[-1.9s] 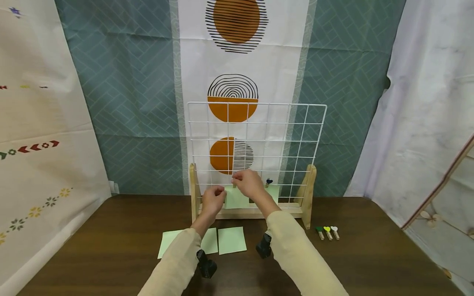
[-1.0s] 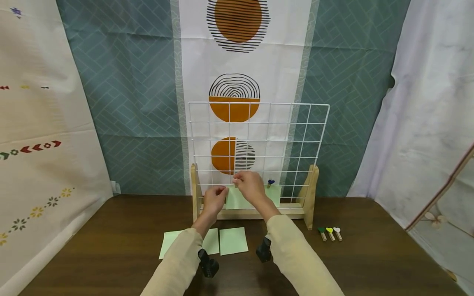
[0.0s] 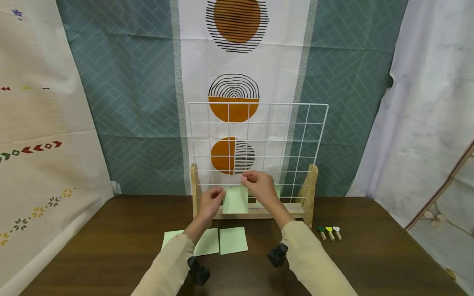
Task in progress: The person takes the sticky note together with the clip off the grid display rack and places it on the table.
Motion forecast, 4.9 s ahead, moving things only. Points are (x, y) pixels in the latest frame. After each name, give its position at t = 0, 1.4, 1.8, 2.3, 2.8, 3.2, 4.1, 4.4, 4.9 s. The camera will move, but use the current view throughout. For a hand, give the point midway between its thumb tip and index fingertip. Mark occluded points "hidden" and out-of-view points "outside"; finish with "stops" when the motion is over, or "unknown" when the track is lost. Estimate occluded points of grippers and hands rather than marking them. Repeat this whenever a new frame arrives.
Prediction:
light green sticky note: (236, 201) (247, 226) (254, 231) (261, 233) (260, 237) (259, 237) (262, 237) stops
pink heart clothespin: (242, 181) (276, 202) (293, 210) (320, 213) (336, 217) (344, 223) (346, 231) stops
left hand: (223, 193) (232, 219) (238, 225) (246, 226) (246, 229) (244, 230) (249, 228) (248, 229) (245, 227)
right hand: (240, 177) (272, 200) (288, 207) (315, 210) (332, 215) (340, 220) (341, 228) (341, 228) (342, 222)

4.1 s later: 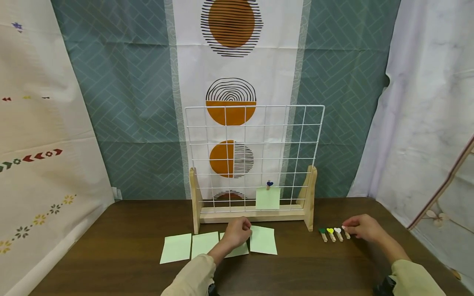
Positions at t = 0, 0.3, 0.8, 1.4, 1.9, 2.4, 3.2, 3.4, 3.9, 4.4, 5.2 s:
left hand: (249, 231) (248, 233) (245, 230) (247, 218) (252, 208) (252, 200) (255, 198) stops
right hand: (343, 229) (343, 229) (343, 223) (324, 209) (301, 199) (278, 189) (266, 182) stops

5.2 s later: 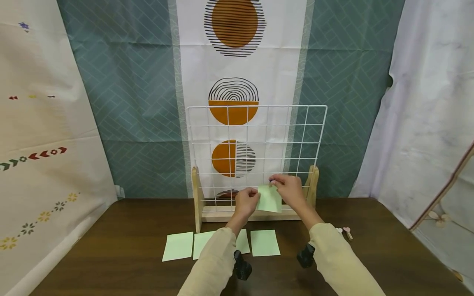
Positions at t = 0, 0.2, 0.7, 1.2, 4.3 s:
light green sticky note: (270, 199) (270, 199) (269, 198) (272, 203) (294, 243)
dark blue heart clothespin: (271, 183) (272, 181) (275, 178) (285, 179) (355, 233)
left hand: (257, 195) (258, 196) (256, 196) (257, 205) unknown
right hand: (269, 180) (270, 178) (272, 176) (281, 178) unknown

